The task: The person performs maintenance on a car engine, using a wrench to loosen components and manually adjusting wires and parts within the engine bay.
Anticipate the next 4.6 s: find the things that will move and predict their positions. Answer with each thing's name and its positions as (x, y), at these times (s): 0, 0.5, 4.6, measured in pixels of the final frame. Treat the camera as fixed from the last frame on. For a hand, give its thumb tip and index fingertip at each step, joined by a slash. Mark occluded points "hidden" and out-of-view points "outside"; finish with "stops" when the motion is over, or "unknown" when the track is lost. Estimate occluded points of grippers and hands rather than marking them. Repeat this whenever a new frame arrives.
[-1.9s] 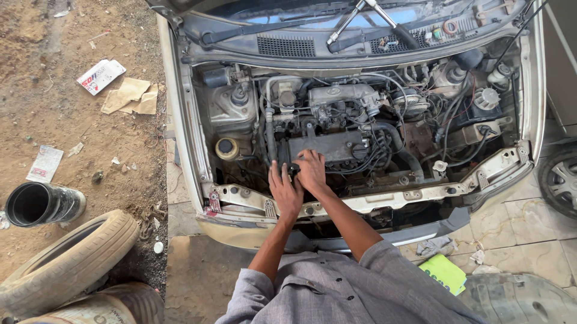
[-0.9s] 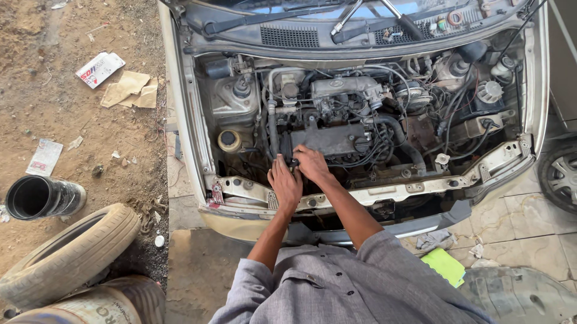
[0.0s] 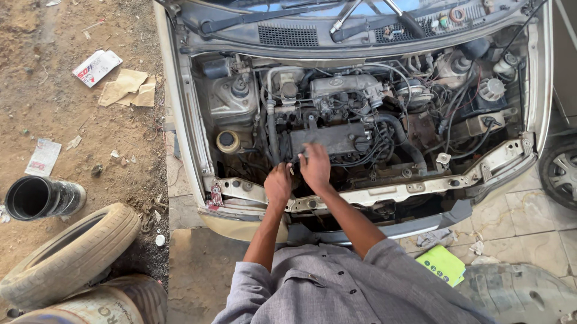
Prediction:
left hand: (289, 165)/(286, 168) (298, 172)/(289, 159) (298, 177)/(295, 168)
right hand: (301, 158)/(304, 147) (299, 166)/(296, 154) (432, 284)/(404, 269)

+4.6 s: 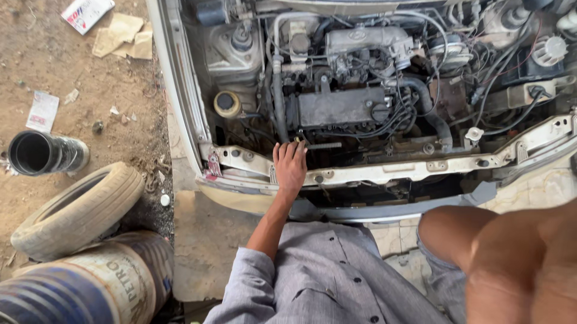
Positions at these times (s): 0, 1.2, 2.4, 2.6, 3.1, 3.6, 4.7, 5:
T-handle socket wrench: (307, 146) (304, 149) (300, 144) (302, 138) (298, 131) (301, 133) (306, 134) (310, 130)
left hand: (305, 150)/(303, 140) (304, 153)/(301, 143) (296, 156)/(288, 145) (300, 149)/(293, 141) (288, 146)/(283, 133) (304, 141)/(298, 131) (307, 132)/(307, 125) (308, 132)/(308, 125)
right hand: outside (306, 146)/(319, 158) (312, 142)/(302, 135) (307, 136)/(306, 123) (306, 135)/(299, 127) (307, 133)/(306, 112) (306, 133)/(311, 121) (309, 130)/(314, 113)

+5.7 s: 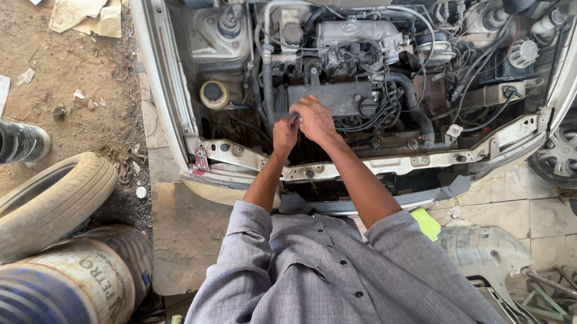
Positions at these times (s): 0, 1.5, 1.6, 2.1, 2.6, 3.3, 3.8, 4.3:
T-handle socket wrench: (296, 117) (299, 118) (299, 110) (299, 108) (300, 111) (300, 111) (314, 101) (367, 141)
left hand: (299, 119)/(296, 114) (296, 117)/(296, 111) (295, 117)/(296, 109) (297, 116)/(297, 109) (296, 118)/(297, 110) (298, 119)/(298, 111) (284, 120)/(285, 112) (317, 129)/(315, 109)
right hand: (302, 120)/(295, 109) (297, 116)/(300, 97) (298, 116)/(301, 96) (300, 111)/(300, 96) (300, 115)/(300, 99) (302, 115)/(302, 102) (317, 107)/(318, 95) (391, 159)/(398, 153)

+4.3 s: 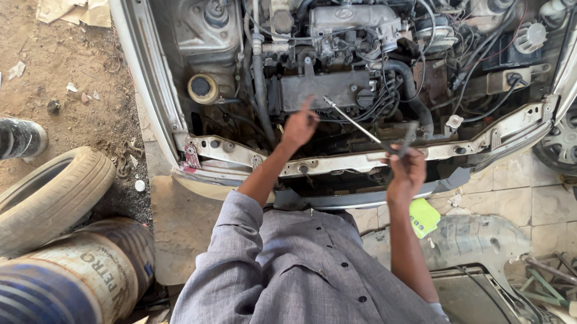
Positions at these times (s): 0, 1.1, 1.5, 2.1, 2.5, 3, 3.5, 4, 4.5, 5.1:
T-handle socket wrench: (368, 133) (309, 31) (297, 44) (296, 45) (295, 44) (283, 39) (288, 39) (293, 38) (289, 53) (291, 52)
left hand: (317, 119)/(314, 99) (309, 144)/(304, 137) (308, 146)/(302, 138) (309, 149)/(302, 139) (309, 149)/(302, 139) (306, 145)/(301, 136) (304, 19)/(293, 20) (294, 21)/(282, 31) (295, 26)/(278, 38) (295, 27)/(280, 39)
right hand: (392, 152)/(400, 146) (313, 40)/(314, 36) (300, 48)/(303, 28) (300, 44)/(301, 34) (301, 48)/(299, 40) (282, 42)/(289, 33) (281, 49)/(288, 47) (293, 42)/(296, 42) (285, 51)/(293, 51) (291, 55)/(296, 54)

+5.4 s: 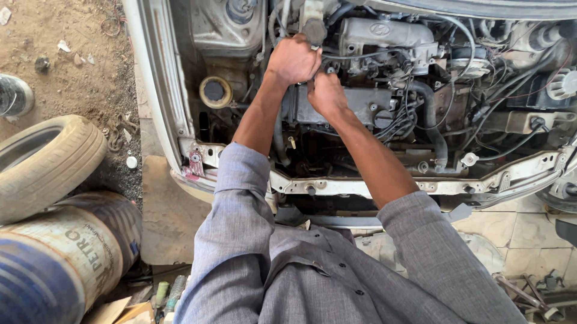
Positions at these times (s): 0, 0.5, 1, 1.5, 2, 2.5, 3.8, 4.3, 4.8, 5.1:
T-handle socket wrench: (313, 77) (312, 79) (312, 78) (312, 78) (309, 77) (317, 92) (309, 70) (313, 76) (303, 77) (310, 73)
left hand: (321, 51)/(304, 61) (318, 52)/(302, 62) (317, 51)/(301, 61) (317, 52)/(302, 63) (310, 51)/(298, 63) (317, 95)/(312, 97) (308, 81)/(301, 65) (316, 91)/(313, 89) (297, 79)/(291, 78) (308, 88)/(303, 95)
right hand: (310, 79)/(316, 76) (309, 81)/(314, 78) (309, 81)/(314, 81) (309, 81)/(313, 79) (312, 87)/(313, 84) (319, 96)/(323, 76) (325, 84)/(313, 71) (316, 73)/(319, 46) (315, 70)/(309, 63) (307, 64)/(332, 40)

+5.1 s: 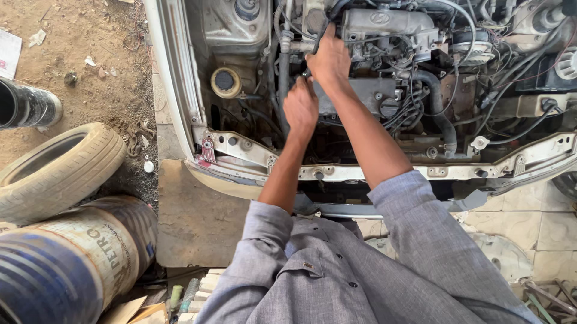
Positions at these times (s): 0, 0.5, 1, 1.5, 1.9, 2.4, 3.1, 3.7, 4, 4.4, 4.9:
T-handle socket wrench: (311, 65) (306, 80) (308, 72) (304, 70) (310, 74) (307, 64) (310, 75) (315, 62) (314, 67) (311, 73) (305, 65)
left hand: (310, 79)/(305, 87) (302, 82)/(290, 63) (309, 84)/(304, 84) (301, 74)/(290, 71) (320, 89)/(314, 92) (301, 62)/(296, 60) (314, 79)/(313, 65) (313, 69)/(311, 68) (312, 75)/(312, 72) stops
right hand: (309, 56)/(331, 33) (314, 78)/(302, 67) (306, 63)/(316, 59) (312, 65)/(313, 59) (311, 64)/(316, 53) (320, 53)/(322, 54) (325, 73)/(312, 67) (315, 61)/(323, 31) (324, 54)/(336, 27) (309, 62)/(337, 23) (315, 52)/(330, 53)

